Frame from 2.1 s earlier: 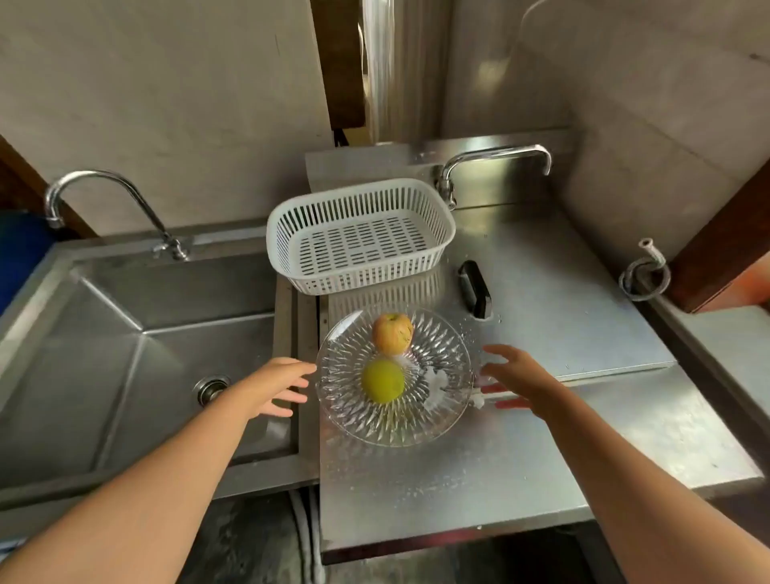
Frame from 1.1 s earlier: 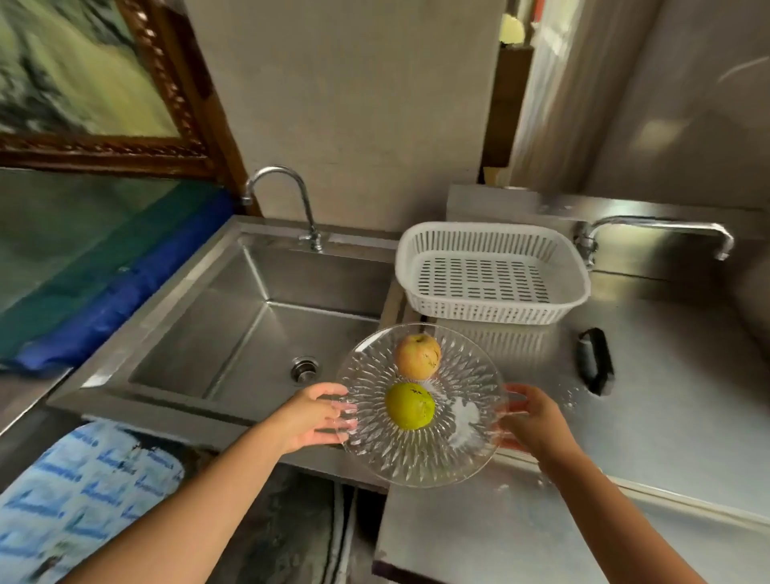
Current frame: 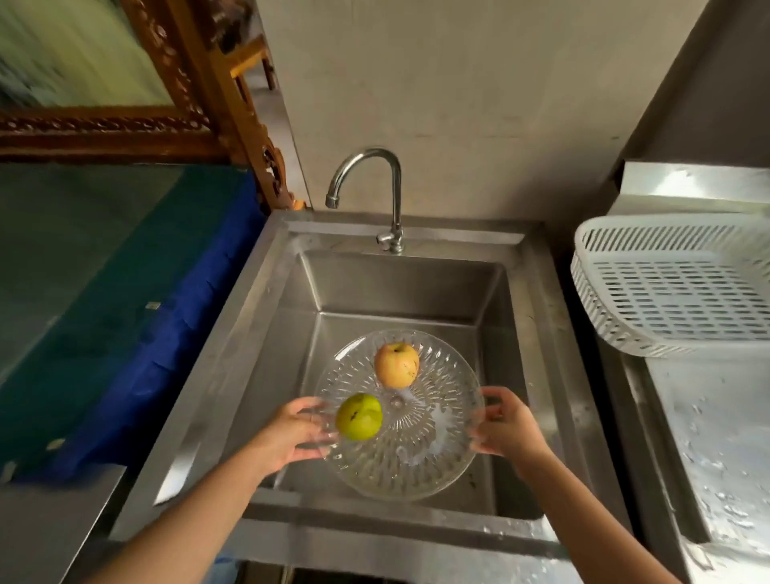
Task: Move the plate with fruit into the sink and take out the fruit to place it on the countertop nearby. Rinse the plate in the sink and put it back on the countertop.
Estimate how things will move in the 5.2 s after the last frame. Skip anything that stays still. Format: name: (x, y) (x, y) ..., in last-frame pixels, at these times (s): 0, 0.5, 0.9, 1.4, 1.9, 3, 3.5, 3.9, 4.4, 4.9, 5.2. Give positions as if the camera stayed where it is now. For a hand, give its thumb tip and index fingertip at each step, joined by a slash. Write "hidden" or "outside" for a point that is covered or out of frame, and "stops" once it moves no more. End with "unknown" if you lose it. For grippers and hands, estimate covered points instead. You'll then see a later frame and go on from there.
clear patterned glass plate: (399, 414) (379, 389) (378, 414) (378, 416) (375, 413) stops
yellow-red apple: (396, 365) (379, 361) (382, 384) (384, 390) (383, 387) (151, 275) (101, 311) stops
green apple: (359, 417) (350, 357) (355, 383) (357, 392) (357, 390) (72, 302) (37, 334) (35, 328) (35, 328) hidden hidden
left hand: (322, 431)/(329, 404) (329, 400)/(335, 386) (333, 419)/(338, 405) (339, 406)/(330, 395) (364, 390)/(355, 390) (90, 314)/(58, 303) (62, 339)/(33, 331) (48, 353)/(17, 346) (221, 327)/(225, 317) (336, 418)/(329, 417) (333, 413)/(338, 403)
right hand: (468, 429)/(471, 394) (421, 404)/(428, 384) (419, 430)/(420, 410) (413, 408)/(425, 398) (376, 392)/(382, 375) (138, 270)/(147, 264) (78, 312)/(98, 293) (84, 312)/(109, 292) (280, 303)/(272, 303) (411, 408)/(425, 390) (422, 398)/(424, 392)

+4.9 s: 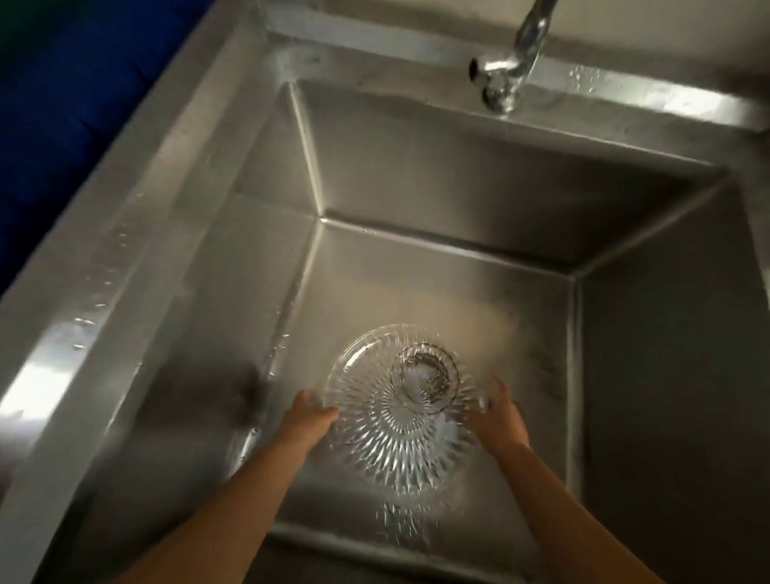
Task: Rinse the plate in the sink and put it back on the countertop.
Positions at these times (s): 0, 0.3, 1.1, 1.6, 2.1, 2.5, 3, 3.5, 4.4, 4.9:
clear patterned glass plate: (403, 407) (408, 403) (410, 231) (419, 230) (417, 211) (460, 181) (381, 100) (386, 209) (375, 212) (377, 208)
small chrome faucet handle: (485, 70) (485, 70) (496, 59) (494, 62) (496, 40) (496, 40) (496, 40) (496, 40) (489, 62) (495, 66)
left hand: (336, 410)/(324, 402) (331, 400)/(341, 384) (301, 261)/(286, 233) (309, 257)/(298, 228) (309, 243)/(301, 211) (344, 248)/(338, 232) (215, 64)/(246, 14) (248, 191)/(264, 169) (248, 212)/(255, 179) (263, 228)/(267, 198)
right hand: (464, 409)/(487, 378) (484, 395)/(486, 382) (497, 49)/(475, 65) (499, 89)/(483, 97) (532, 160)/(515, 172) (610, 99)/(582, 94) (481, 169)/(481, 151) (528, 198)/(512, 193) (497, 27)/(488, 54) (493, 121)/(493, 140)

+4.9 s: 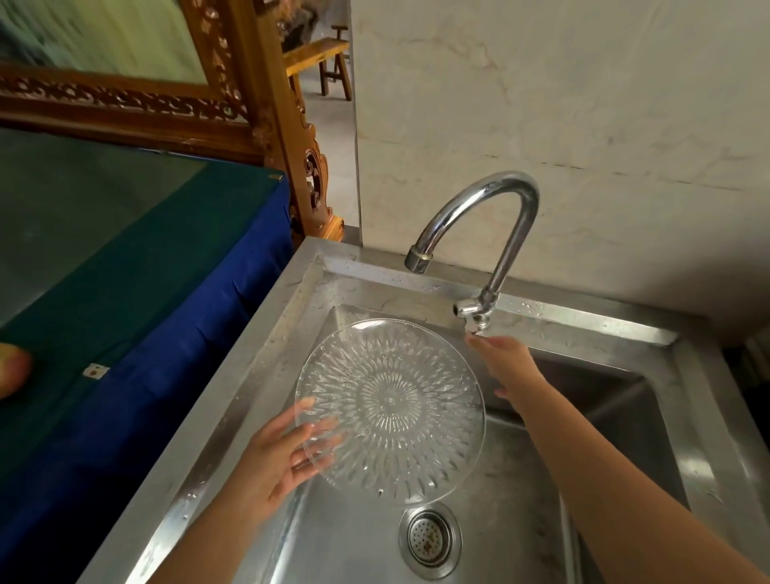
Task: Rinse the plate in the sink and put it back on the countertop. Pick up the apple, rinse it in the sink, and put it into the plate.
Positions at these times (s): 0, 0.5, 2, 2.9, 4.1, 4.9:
clear patterned glass plate: (391, 409) (413, 386) outside outside hidden hidden
left hand: (315, 426)/(317, 397) (318, 420)/(321, 387) outside outside outside/(416, 540) outside
right hand: (468, 347)/(471, 352) (508, 407)/(508, 391) unknown

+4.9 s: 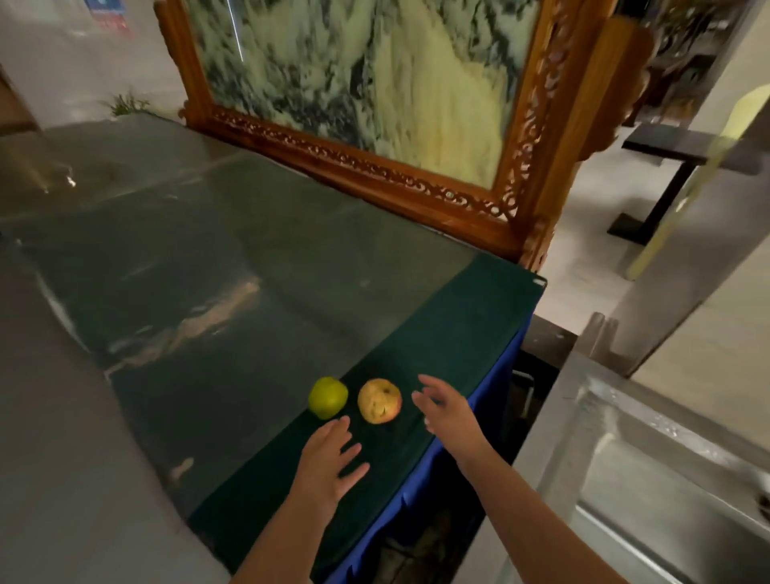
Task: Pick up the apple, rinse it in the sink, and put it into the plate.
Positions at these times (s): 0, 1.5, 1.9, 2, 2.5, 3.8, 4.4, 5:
yellow-red apple: (379, 401) (732, 568) (723, 555) (724, 551) (734, 521) (721, 505) (723, 519) outside
left hand: (350, 424)/(346, 423) (719, 555)/(720, 543) (709, 546)/(707, 536) (711, 544)/(708, 533) (731, 523)/(710, 484) (729, 502)/(732, 517) (750, 520)/(712, 522) outside
right hand: (413, 392)/(417, 377) outside/(752, 563) outside outside outside/(763, 515) outside outside outside

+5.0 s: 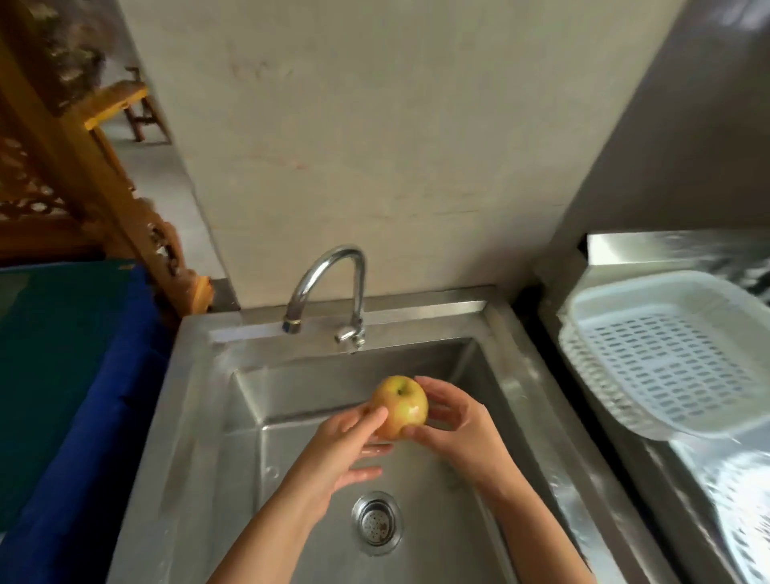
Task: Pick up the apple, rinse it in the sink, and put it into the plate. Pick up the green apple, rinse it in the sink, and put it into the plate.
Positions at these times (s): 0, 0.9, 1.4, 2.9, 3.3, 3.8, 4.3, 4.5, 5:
yellow-red apple: (398, 406) outside outside hidden hidden hidden hidden hidden hidden
green apple: hidden hidden hidden outside outside outside outside (96, 509) (326, 422)
left hand: (384, 405)/(391, 407) outside outside outside outside outside outside (94, 508)/(108, 487) (316, 426)/(331, 422)
right hand: (401, 434)/(408, 383) outside outside outside outside outside outside (157, 469)/(120, 469) (393, 369)/(387, 363)

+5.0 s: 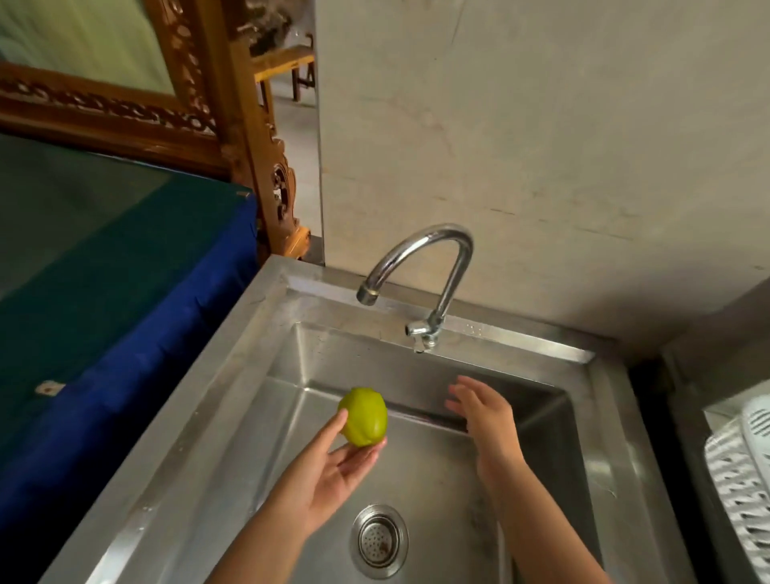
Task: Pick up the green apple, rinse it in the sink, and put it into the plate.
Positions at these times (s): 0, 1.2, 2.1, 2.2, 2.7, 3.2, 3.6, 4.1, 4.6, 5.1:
green apple: (362, 417) (362, 354) (359, 352) (352, 352) (345, 352) (348, 353) (353, 370) (443, 442) outside outside
left hand: (350, 416)/(368, 419) (342, 351)/(366, 348) (359, 358)/(354, 337) (364, 364)/(346, 328) (348, 362)/(338, 326) (351, 366)/(342, 331) (356, 385)/(346, 345) (436, 476)/(426, 388) outside outside
right hand: (457, 390)/(451, 379) (361, 376)/(373, 352) (364, 353)/(359, 329) (360, 348)/(348, 335) (367, 349)/(358, 337) (416, 324)/(419, 332) (397, 348)/(401, 347) (453, 444)/(454, 433) outside unknown

